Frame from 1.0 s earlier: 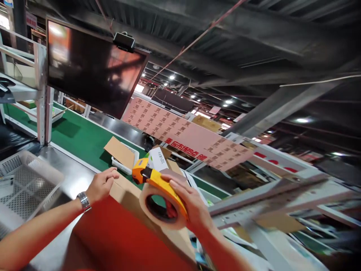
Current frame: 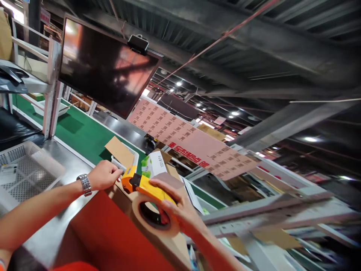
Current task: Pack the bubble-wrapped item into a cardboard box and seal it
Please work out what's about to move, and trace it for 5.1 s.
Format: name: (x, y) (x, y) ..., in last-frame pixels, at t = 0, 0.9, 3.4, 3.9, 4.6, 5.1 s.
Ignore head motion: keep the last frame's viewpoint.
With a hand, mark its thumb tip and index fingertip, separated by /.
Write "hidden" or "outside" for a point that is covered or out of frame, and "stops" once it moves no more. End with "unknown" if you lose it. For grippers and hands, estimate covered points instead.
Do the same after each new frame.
brown cardboard box: (124, 230) (117, 213) (106, 215) (121, 223) (96, 223) (102, 218)
yellow tape dispenser: (152, 202) (151, 199) outside outside (141, 265) outside
left hand: (124, 172)/(116, 186) (109, 184)/(110, 168) outside/(117, 263) (147, 233)/(142, 214) (97, 205)/(101, 189) (100, 218)/(103, 202)
right hand: (157, 198)/(146, 182) (150, 199)/(145, 189) (146, 264)/(140, 258) outside (151, 263)/(143, 255) outside

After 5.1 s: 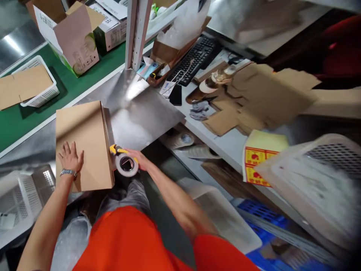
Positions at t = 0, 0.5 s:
yellow tape dispenser: (125, 162) (120, 210)
right hand: (127, 154)/(122, 150) (122, 202)/(116, 194)

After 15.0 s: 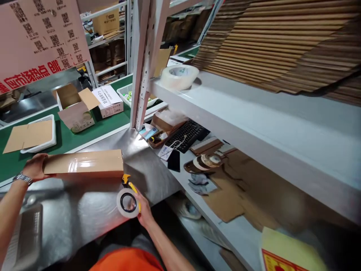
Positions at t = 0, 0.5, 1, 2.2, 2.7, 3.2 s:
brown cardboard box: (83, 164) (89, 171) (91, 167) (86, 175) (84, 177) (88, 177)
yellow tape dispenser: (129, 199) (116, 193) (105, 188) (63, 236) outside (151, 187)
left hand: (52, 171)/(48, 158) (80, 216)/(70, 190) (79, 205)/(69, 182) (81, 201)/(70, 180) (74, 197)/(65, 178) (77, 203)/(69, 182)

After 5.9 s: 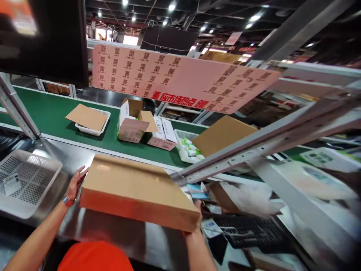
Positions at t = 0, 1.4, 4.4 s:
brown cardboard box: (138, 192) (126, 191) (128, 192)
white shipping label: (11, 184) (11, 184) (134, 207)
left hand: (77, 171)/(85, 167) (98, 182)/(92, 176) (141, 221)/(137, 219)
right hand: (177, 195)/(168, 196) (144, 184)/(150, 180) (142, 230)/(138, 228)

